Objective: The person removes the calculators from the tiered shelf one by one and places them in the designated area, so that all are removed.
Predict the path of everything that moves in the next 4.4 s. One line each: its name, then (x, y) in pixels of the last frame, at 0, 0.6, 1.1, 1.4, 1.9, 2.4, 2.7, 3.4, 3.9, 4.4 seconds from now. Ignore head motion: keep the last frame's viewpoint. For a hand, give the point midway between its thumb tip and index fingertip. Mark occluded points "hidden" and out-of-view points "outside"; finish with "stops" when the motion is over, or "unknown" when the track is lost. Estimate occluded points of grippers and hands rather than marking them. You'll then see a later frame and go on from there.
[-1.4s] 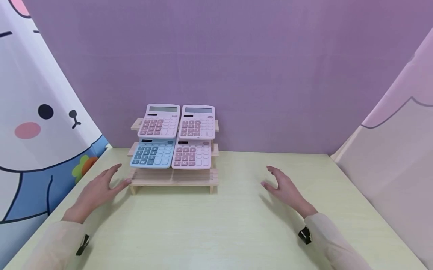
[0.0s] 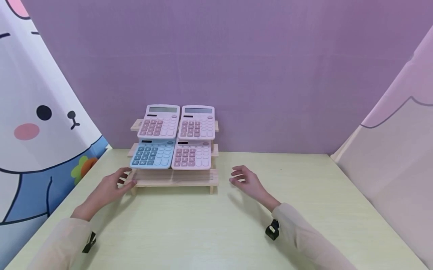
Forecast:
right hand: (230, 175) (220, 176) (214, 175) stops

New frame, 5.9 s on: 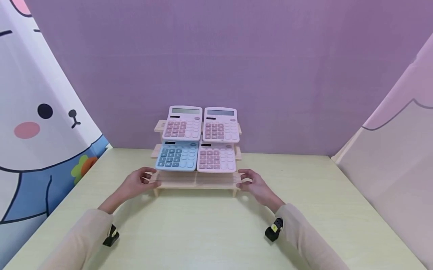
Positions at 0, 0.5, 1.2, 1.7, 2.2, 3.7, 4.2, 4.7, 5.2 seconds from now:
right hand: (237, 179) (237, 179) (237, 179) (237, 179) (238, 179) (239, 178) (245, 166) (246, 151) (242, 143)

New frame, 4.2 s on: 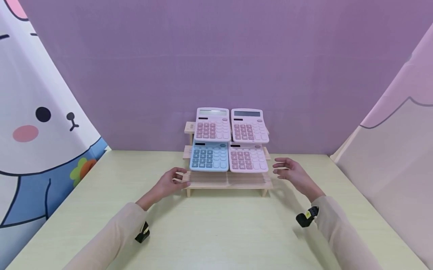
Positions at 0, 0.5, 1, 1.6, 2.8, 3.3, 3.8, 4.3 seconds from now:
right hand: (274, 166) (277, 151) (273, 143) (267, 138) (265, 137) (266, 137) (266, 137) (269, 137)

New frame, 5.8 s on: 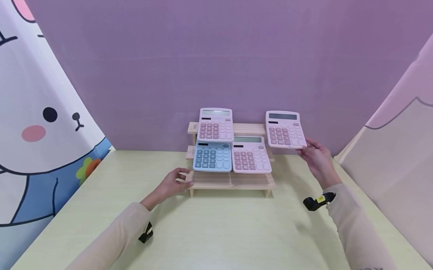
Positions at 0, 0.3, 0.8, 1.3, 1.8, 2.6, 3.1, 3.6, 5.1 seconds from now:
pink calculator: (286, 129) (290, 130) (292, 135) (292, 144) (292, 155) (290, 165) (290, 168) stops
right hand: (302, 143) (306, 144) (309, 148) (308, 158) (308, 168) (306, 176) (305, 179) stops

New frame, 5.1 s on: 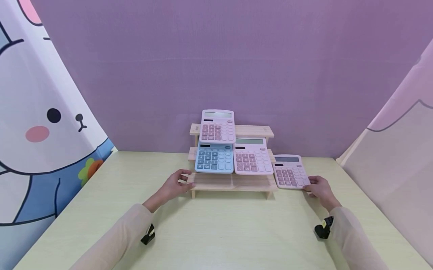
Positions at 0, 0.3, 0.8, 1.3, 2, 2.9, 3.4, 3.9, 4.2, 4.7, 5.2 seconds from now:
right hand: (306, 184) (306, 184) (306, 185) (306, 184) (309, 180) (296, 168) (286, 162) (274, 155) (267, 153) (257, 151) (247, 147)

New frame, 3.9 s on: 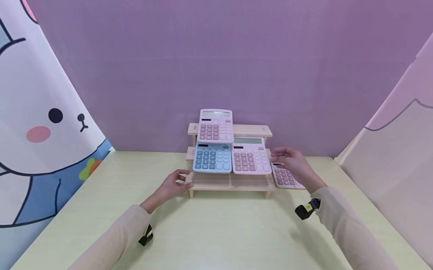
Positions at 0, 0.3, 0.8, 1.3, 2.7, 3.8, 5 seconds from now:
right hand: (272, 155) (265, 152) (256, 150) (245, 146) (231, 138) stops

